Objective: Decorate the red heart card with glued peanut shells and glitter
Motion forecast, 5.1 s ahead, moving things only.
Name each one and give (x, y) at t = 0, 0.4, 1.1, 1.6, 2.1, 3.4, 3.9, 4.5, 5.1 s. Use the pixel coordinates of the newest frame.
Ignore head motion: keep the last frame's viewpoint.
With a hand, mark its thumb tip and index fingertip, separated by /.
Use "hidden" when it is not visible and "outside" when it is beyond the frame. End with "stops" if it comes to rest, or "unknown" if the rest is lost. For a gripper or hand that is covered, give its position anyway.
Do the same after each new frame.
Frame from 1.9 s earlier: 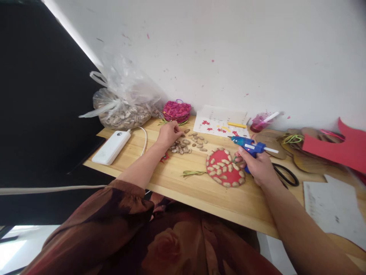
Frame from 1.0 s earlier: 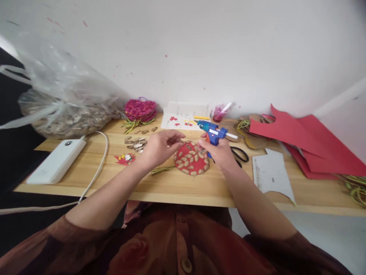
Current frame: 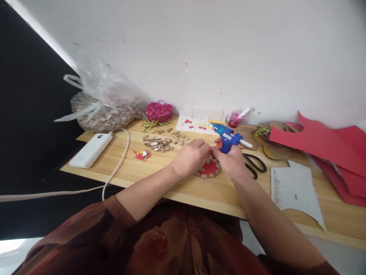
blue hot glue gun: (228, 137) (231, 137) (238, 135) (230, 137) (228, 140) (236, 137) (233, 137) stops
peanut shell: (211, 147) (212, 148) (214, 145) (208, 145) (210, 149) (180, 124) hidden hidden hidden
left hand: (207, 150)/(207, 153) (210, 148)/(209, 148) (221, 149)/(214, 152) (211, 149)/(205, 149) (206, 149)/(207, 149) (183, 127)/(180, 125) (168, 134)/(168, 131) (163, 131)/(169, 126) (158, 129)/(162, 129)
right hand: (210, 148)/(217, 142) (213, 145)/(221, 141) (216, 142)/(218, 141) (210, 146)/(215, 142) (211, 147)/(217, 144) (215, 142)/(223, 141) stops

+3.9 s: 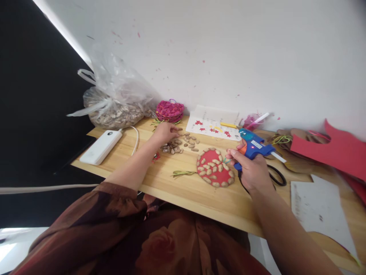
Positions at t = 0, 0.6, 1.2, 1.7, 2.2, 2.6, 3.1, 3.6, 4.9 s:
left hand: (178, 135)/(178, 132) (174, 132)/(179, 127) (168, 130)/(172, 129) (167, 135)/(171, 136) (171, 136)/(173, 135) (172, 130)/(174, 130) (228, 157)/(223, 156) (151, 150)/(158, 154) (156, 140)/(163, 140)
right hand: (229, 149)/(238, 148) (230, 149)/(238, 148) (229, 149)/(238, 148) (228, 149)/(237, 148) (229, 151)/(236, 149) (228, 151)/(236, 149) (224, 155)/(229, 151) (227, 150)/(232, 150) (229, 148)/(234, 149)

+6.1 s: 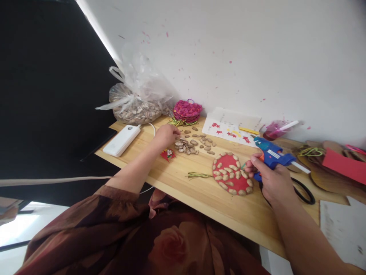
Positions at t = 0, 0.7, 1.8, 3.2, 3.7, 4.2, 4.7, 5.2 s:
blue hot glue gun: (271, 155) (272, 155) (271, 154) (272, 155) (271, 155) (266, 155) stops
peanut shell: hidden hidden hidden hidden (208, 141) (244, 161) (226, 152) hidden
left hand: (175, 136)/(179, 135) (170, 141)/(173, 142) (180, 138)/(186, 140) (191, 142)/(195, 143) (208, 144)/(206, 141) (249, 165)/(244, 161) (220, 151)/(224, 150) (191, 138)/(195, 139)
right hand: (249, 156)/(253, 157) (250, 156)/(255, 157) (250, 156)/(254, 157) (250, 156)/(254, 158) (249, 157)/(254, 158) (244, 162)/(249, 157) stops

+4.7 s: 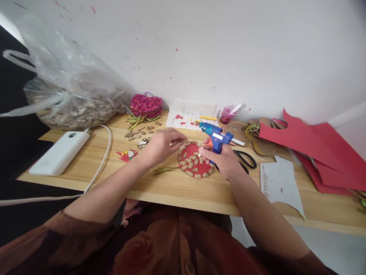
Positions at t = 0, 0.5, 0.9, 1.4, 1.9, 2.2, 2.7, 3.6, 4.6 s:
peanut shell: hidden hidden (173, 138) (196, 151) (195, 150) (197, 150) (198, 148) hidden hidden
left hand: (181, 142)/(185, 140) (155, 134)/(160, 134) (172, 140)/(173, 139) (196, 154)/(199, 152) (196, 154)/(196, 149) (199, 153)/(197, 150) (198, 151)/(196, 147) (154, 133)/(159, 132) (194, 154)/(193, 149)

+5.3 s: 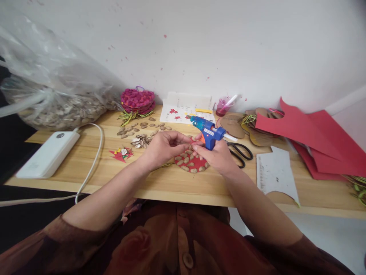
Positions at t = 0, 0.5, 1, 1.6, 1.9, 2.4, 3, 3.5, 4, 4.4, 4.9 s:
blue hot glue gun: (209, 132) (212, 131) (215, 129) (214, 129) (214, 128) (214, 129) (211, 131) (216, 128) stops
peanut shell: (192, 144) (196, 143) (150, 119) hidden hidden hidden hidden hidden hidden hidden hidden
left hand: (191, 147)/(190, 142) (198, 147)/(193, 142) (150, 123)/(148, 121) (191, 146)/(195, 139) (199, 146)/(198, 145) (200, 146)/(195, 148) (195, 148)/(189, 153) (123, 143)/(123, 146) (119, 146)/(123, 148) (122, 139)/(127, 138) (128, 141)/(139, 140)
right hand: (193, 145)/(196, 140) (196, 143)/(200, 138) (196, 140)/(202, 136) (195, 142)/(201, 136) (197, 143)/(201, 137) (195, 143)/(201, 138) (194, 145)/(199, 138) (198, 138)/(205, 135) stops

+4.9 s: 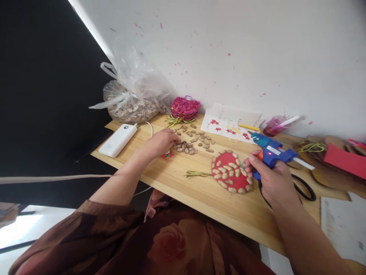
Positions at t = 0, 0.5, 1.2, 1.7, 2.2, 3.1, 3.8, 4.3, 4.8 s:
left hand: (171, 142)/(180, 143) (174, 143)/(179, 142) (179, 136)/(183, 133) (183, 135)/(186, 134) (181, 140)/(186, 141) (172, 143)/(177, 142) (176, 139)/(174, 141) (179, 137)/(180, 135) (178, 141)/(181, 139)

